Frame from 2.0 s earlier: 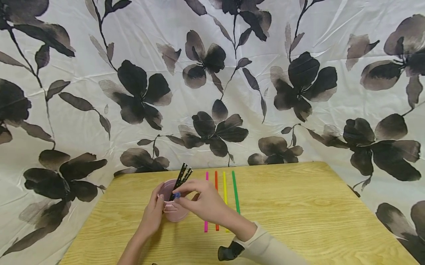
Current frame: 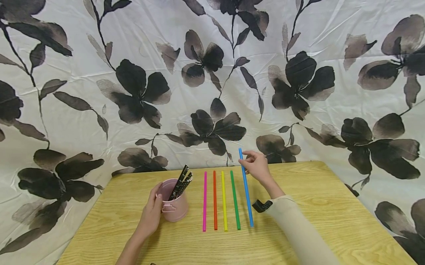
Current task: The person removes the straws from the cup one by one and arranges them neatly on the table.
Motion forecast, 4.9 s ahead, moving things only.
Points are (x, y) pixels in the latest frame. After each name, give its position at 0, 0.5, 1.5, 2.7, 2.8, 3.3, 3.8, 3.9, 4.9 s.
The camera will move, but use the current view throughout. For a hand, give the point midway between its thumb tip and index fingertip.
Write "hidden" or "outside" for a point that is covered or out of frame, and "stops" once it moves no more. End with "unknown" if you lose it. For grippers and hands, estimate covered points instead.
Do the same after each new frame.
blue straw: (246, 187) (245, 194) (245, 199) stops
right hand: (234, 156) (234, 164) (233, 174) (233, 175) (233, 175) (233, 175) (233, 174) (233, 174) (188, 178)

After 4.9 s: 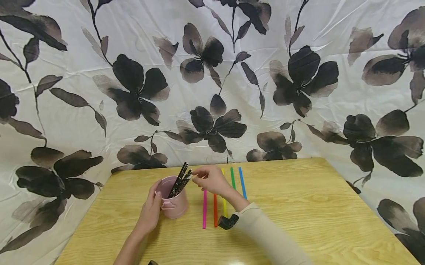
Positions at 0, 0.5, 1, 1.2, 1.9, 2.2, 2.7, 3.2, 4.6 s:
black straw with bold pale pattern: hidden (180, 187) (181, 185) (181, 184) (216, 151) (229, 155) (246, 163) (252, 170) (250, 183)
right hand: (187, 176) (179, 185) unknown

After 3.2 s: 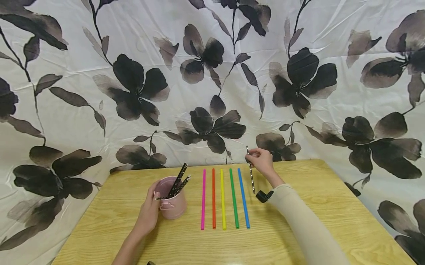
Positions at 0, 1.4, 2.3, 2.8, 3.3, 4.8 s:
black straw with bold pale pattern: (251, 171) (249, 184) (250, 188) stops
right hand: (240, 153) (239, 169) (239, 172) (239, 173) (239, 172) (191, 174)

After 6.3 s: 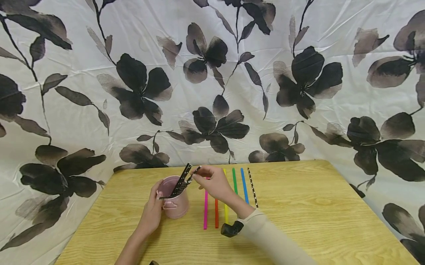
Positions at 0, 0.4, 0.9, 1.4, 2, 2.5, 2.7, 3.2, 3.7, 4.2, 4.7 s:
black straw with small gold pattern: (188, 181) (203, 165) (230, 162) (252, 170) (257, 181) (259, 183) (260, 184) stops
right hand: (187, 174) (206, 154) (232, 143) (244, 153) (247, 161) (249, 166) (250, 167) (250, 171) stops

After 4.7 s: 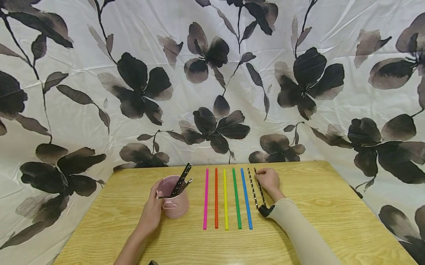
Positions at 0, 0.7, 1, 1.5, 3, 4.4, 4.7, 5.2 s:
black straw with fine gold dots: hidden hidden hidden hidden (189, 184) (264, 167) (265, 172) (268, 179)
right hand: (249, 173) (249, 173) (248, 169) (218, 168) (190, 174) (252, 143) (253, 150) (256, 159)

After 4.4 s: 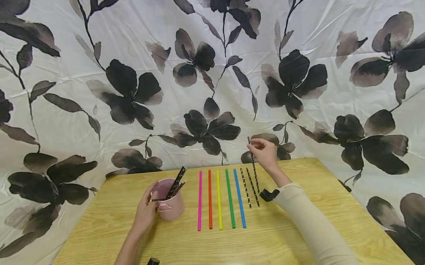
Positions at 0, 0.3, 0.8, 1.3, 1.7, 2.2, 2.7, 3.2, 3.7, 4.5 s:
black straw with fine gold dots: (254, 166) (256, 171) (259, 178) (259, 182) (259, 183) (258, 186) stops
right hand: (242, 143) (244, 150) (247, 158) (247, 164) (247, 167) (246, 169) stops

